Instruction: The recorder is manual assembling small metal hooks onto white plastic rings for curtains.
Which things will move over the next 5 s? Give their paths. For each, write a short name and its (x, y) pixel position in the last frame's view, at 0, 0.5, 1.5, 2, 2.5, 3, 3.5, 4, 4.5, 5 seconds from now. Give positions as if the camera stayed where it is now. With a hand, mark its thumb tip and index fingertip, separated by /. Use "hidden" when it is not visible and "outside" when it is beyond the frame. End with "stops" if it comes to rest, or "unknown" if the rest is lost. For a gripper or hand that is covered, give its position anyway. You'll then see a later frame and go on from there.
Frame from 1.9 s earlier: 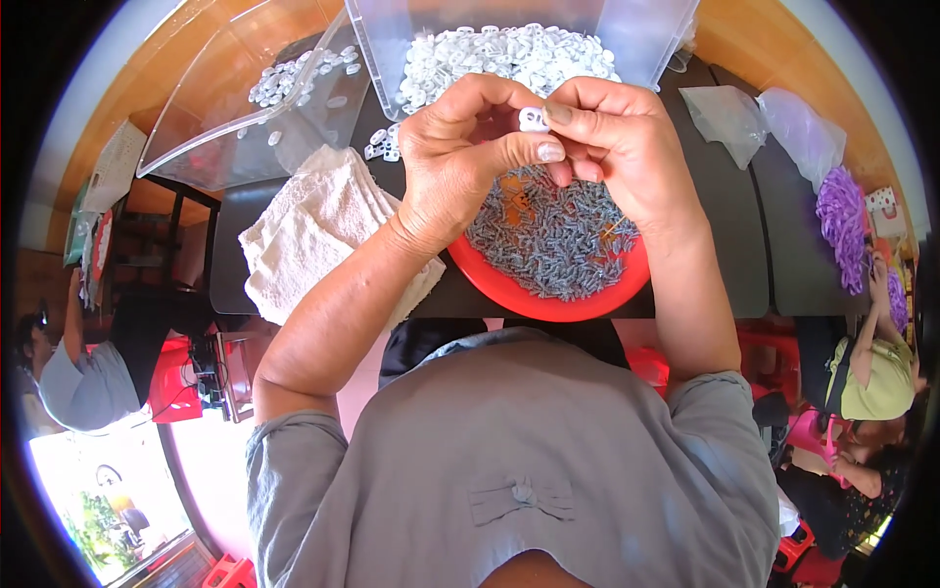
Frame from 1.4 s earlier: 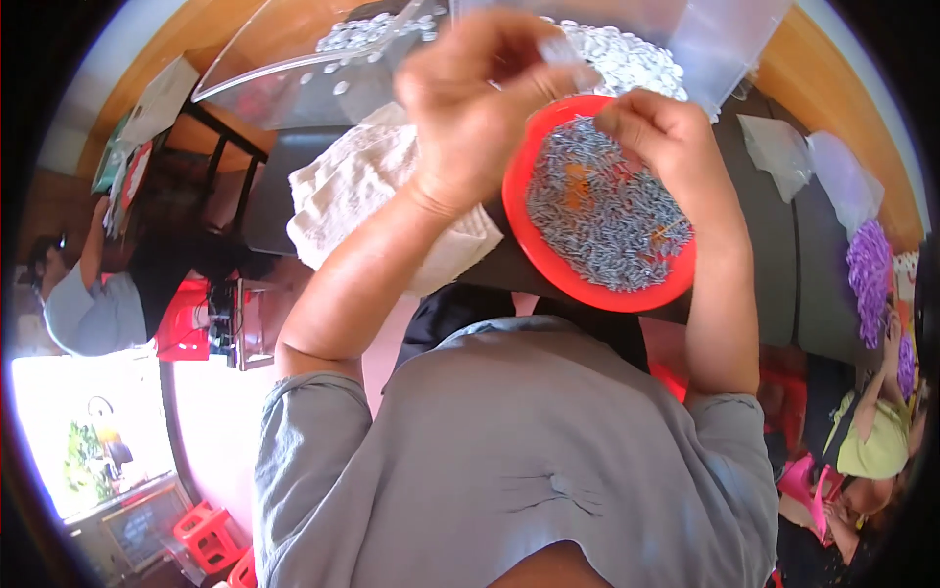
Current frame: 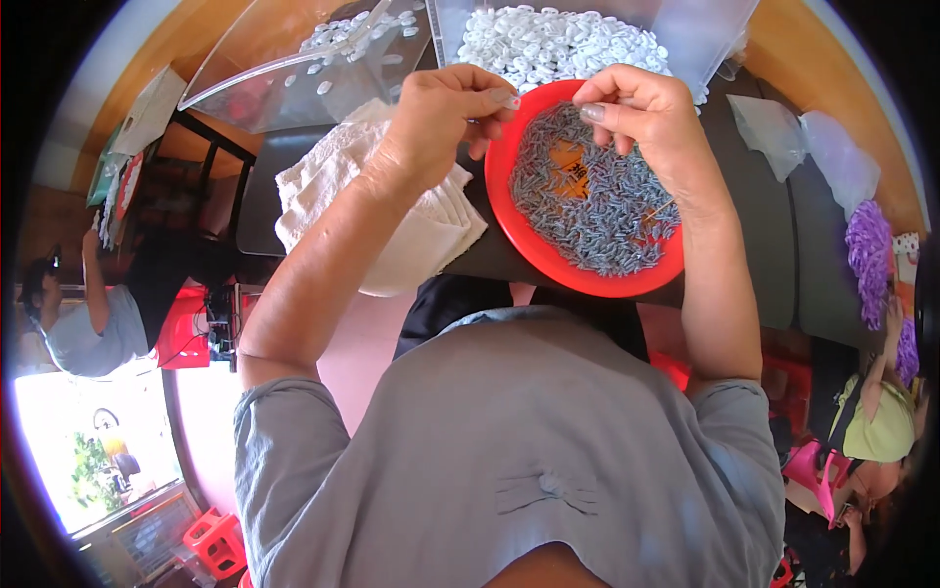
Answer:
white plastic ring: (515, 101) (595, 88) (589, 80) (584, 74) (588, 77) (588, 100) (593, 101) (598, 102) (597, 105) (584, 96)
small gray metal hook: (577, 107) (601, 82) (599, 74) (594, 81) (591, 81) hidden hidden hidden hidden hidden
left hand: (502, 92)/(508, 99) (586, 84)/(589, 84) (575, 74)/(580, 79) (572, 73)/(574, 75) (572, 73)/(578, 85) (586, 99)/(582, 108) (589, 99)/(583, 110) (592, 100)/(588, 111) (591, 101)/(588, 114) (580, 93)/(579, 106)
right hand: (594, 110)/(584, 106) (614, 80)/(606, 73) (613, 77)/(606, 66) (610, 85)/(601, 79) (598, 85)/(591, 85) (612, 147)/(613, 137) (627, 119)/(615, 112) (624, 105)/(615, 99) (630, 103)/(621, 95) (629, 141)/(617, 136)

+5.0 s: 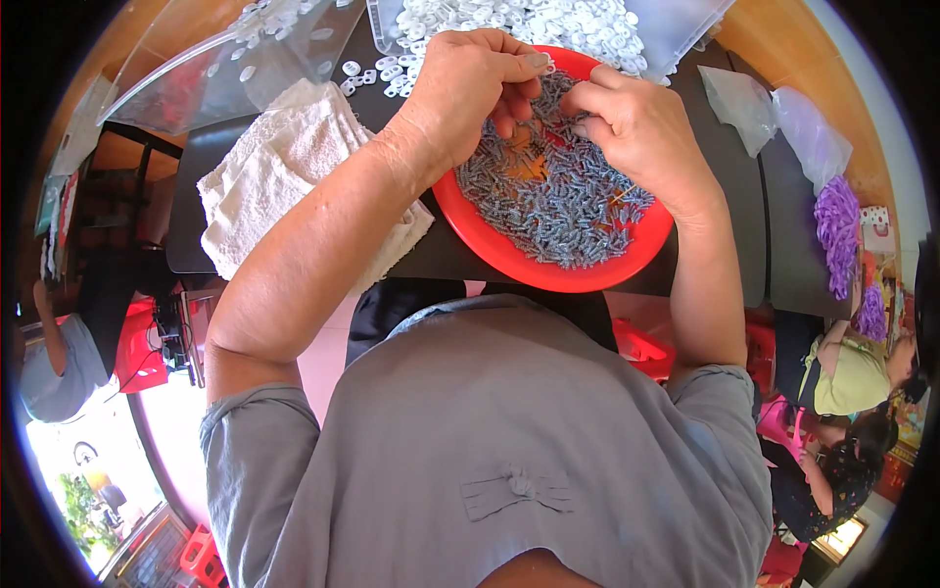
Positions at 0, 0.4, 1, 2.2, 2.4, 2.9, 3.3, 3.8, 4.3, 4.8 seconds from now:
white plastic ring: (546, 63) (551, 67) (553, 68) (552, 65) (555, 67) (553, 67) (556, 69) (567, 80) stops
small gray metal hook: hidden hidden hidden hidden hidden hidden (559, 150) (583, 96) (579, 80) (576, 78)
left hand: (542, 60)/(539, 74) (545, 63)/(539, 78) (541, 65)/(541, 77) (548, 65)/(544, 73) (547, 64)/(546, 72) (548, 64)/(546, 74) (552, 66)/(546, 77) (563, 76)/(555, 87) stops
right hand: (595, 114)/(581, 107) (579, 119)/(570, 117) (576, 124)/(569, 123) (593, 150)/(582, 140) (579, 162)/(573, 155) (574, 167)/(562, 157) (578, 152)/(575, 141) (597, 100)/(594, 100) (596, 83)/(604, 79) (587, 74)/(584, 75)

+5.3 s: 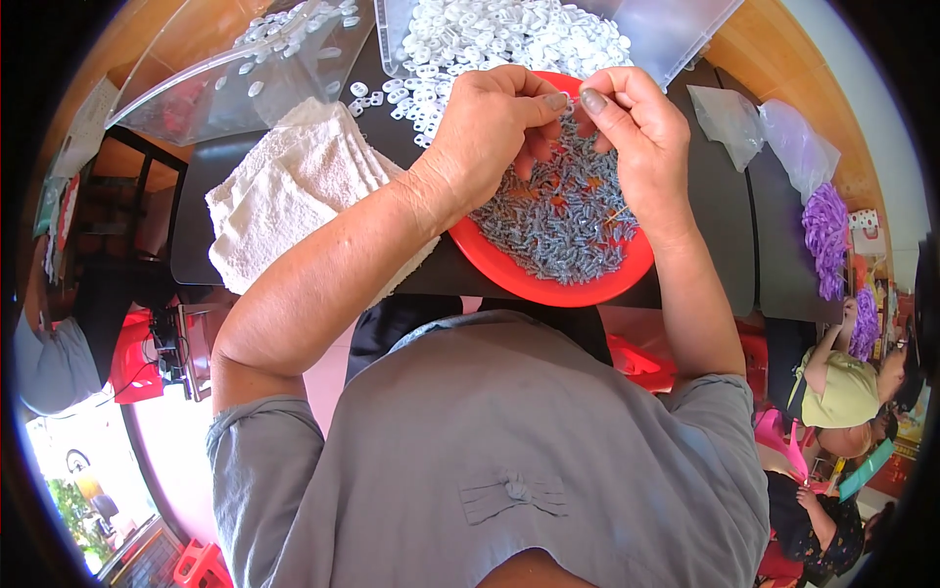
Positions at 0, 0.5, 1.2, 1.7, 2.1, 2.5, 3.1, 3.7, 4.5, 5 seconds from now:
white plastic ring: (567, 101) (563, 105) (555, 93) (564, 106) (567, 115) (572, 115) (564, 111) (497, 43) (517, 46) (541, 63)
white oval plastic cap: hidden hidden hidden hidden hidden hidden hidden (502, 77) (562, 67) (568, 65)
left hand: (564, 97)/(557, 113) (560, 101)/(556, 113) (550, 88)/(546, 104) (563, 111)/(555, 120) (561, 110)/(559, 121) (568, 116)/(563, 125) (563, 110)/(558, 119) (489, 39)/(497, 44) (507, 42)/(519, 52) (532, 60)/(535, 72)
right hand: (589, 95)/(584, 92) (579, 102)/(575, 98) (591, 95)/(584, 86) (573, 102)/(573, 110) (510, 35)/(510, 29) (510, 43)/(503, 31) (515, 47)/(501, 43) (508, 79)/(509, 71) (561, 77)/(560, 79) (579, 60)/(564, 71)

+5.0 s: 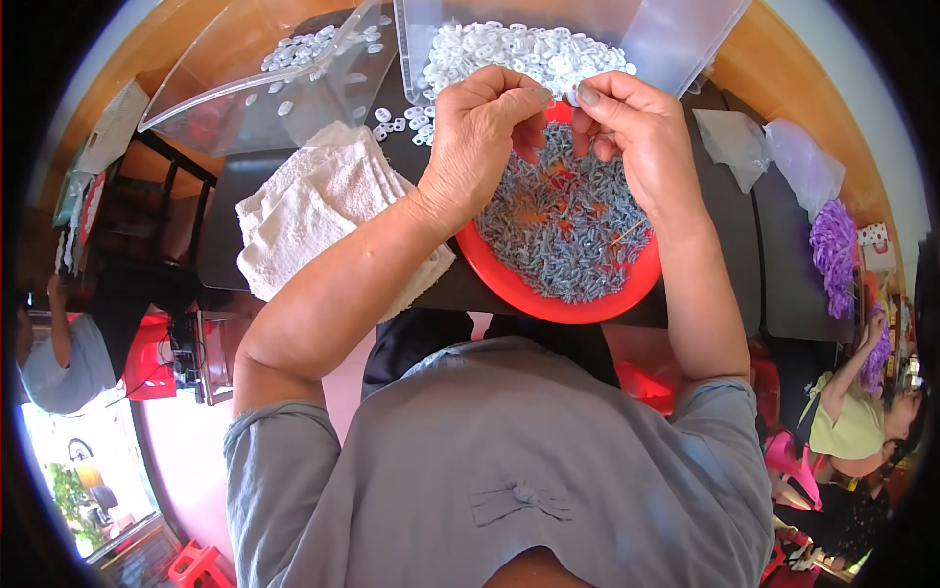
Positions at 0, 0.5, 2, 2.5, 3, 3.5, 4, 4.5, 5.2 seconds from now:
white plastic ring: (549, 94) (556, 101) (574, 140) (563, 117) hidden hidden hidden hidden hidden
white oval plastic cap: (574, 96) (572, 102) (573, 137) (563, 114) hidden hidden hidden hidden hidden
small gray metal hook: hidden hidden hidden hidden hidden (548, 167) (550, 160) (554, 141) (564, 114)
left hand: (540, 92)/(544, 102) (545, 97)/(550, 106) (591, 159)/(581, 131) (582, 133)/(566, 102) outside (437, 120)/(430, 114) (450, 142)/(442, 133) (452, 130)/(442, 125) (550, 110)/(549, 115)
right hand: (583, 90)/(571, 101) (583, 96)/(571, 106) (590, 125)/(581, 149) (585, 113)/(574, 139) (551, 218)/(559, 209) (563, 174)/(570, 167) (561, 161)/(568, 161) (561, 145)/(562, 150) (571, 119)/(569, 122)

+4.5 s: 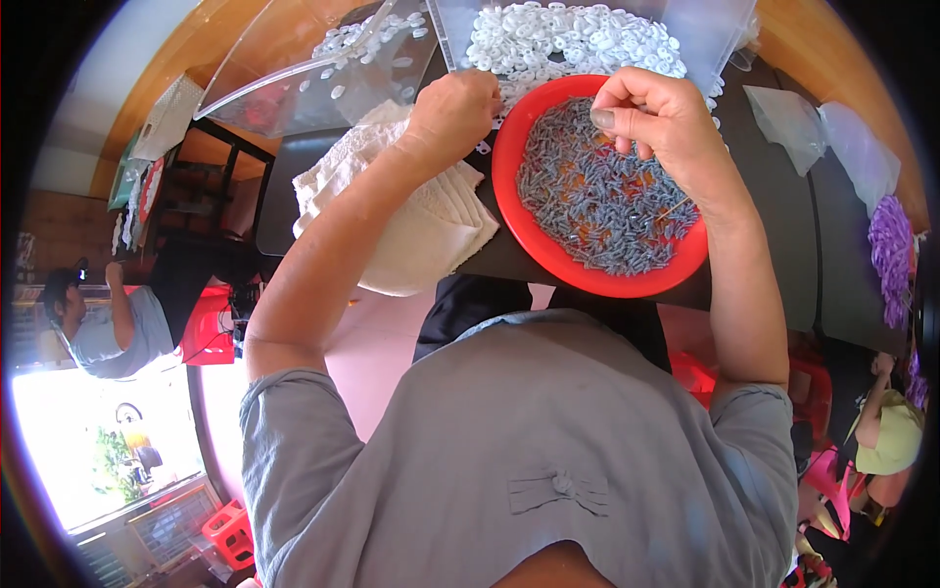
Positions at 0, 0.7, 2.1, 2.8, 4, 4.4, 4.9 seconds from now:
small gray metal hook: (592, 112) (602, 86) (599, 85) (601, 82) (601, 90) (598, 89) hidden
left hand: (499, 106)/(489, 103) (587, 82)/(588, 88) (579, 81)/(585, 88) (581, 81)/(585, 88) (591, 95)/(591, 98) (590, 91)/(591, 99) (586, 103)/(583, 108)
right hand: (599, 116)/(601, 121) (609, 90)/(607, 94) (612, 87)/(615, 79) (614, 86)/(616, 78) (612, 87)/(614, 79) (613, 90)/(613, 82) (615, 100)/(608, 91)

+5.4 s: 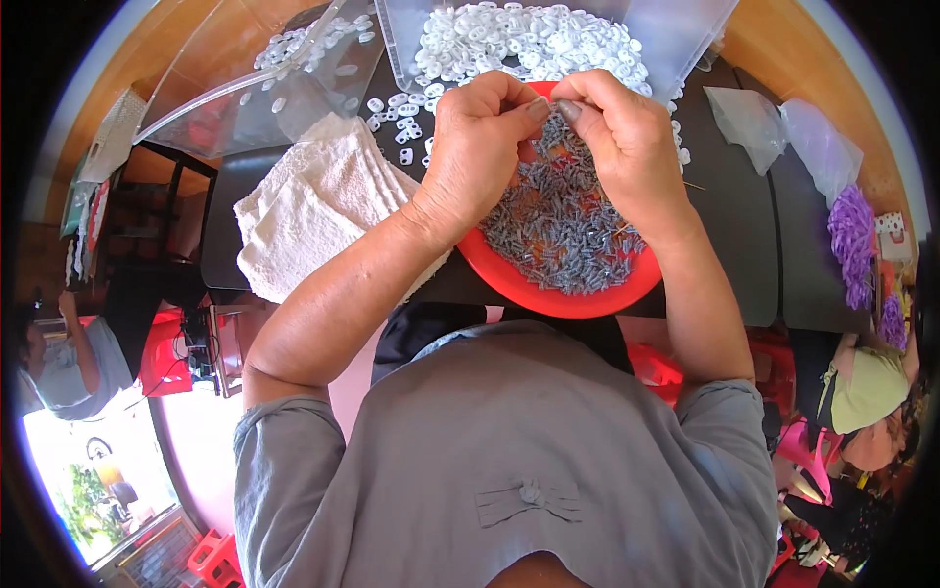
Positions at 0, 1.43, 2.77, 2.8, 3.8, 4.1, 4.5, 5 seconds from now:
white plastic ring: (548, 104) (545, 111) (560, 119) (559, 119) (553, 121) (546, 111) (508, 63) (488, 52)
white oval plastic cap: hidden hidden hidden hidden (546, 33) (573, 35) (528, 125) (477, 124)
left hand: (544, 107)/(541, 117) (544, 111)/(544, 122) (558, 122)/(553, 131) (557, 121)/(552, 131) (553, 120)/(549, 132) (547, 110)/(545, 124) (499, 63)/(513, 68) (479, 58)/(499, 58)
right hand: (576, 106)/(565, 91) (579, 115)/(562, 99) (506, 63)/(506, 54) (507, 63)/(507, 55) (548, 32)/(540, 33) (581, 36)/(573, 36) (536, 123)/(528, 118) (482, 130)/(474, 120)

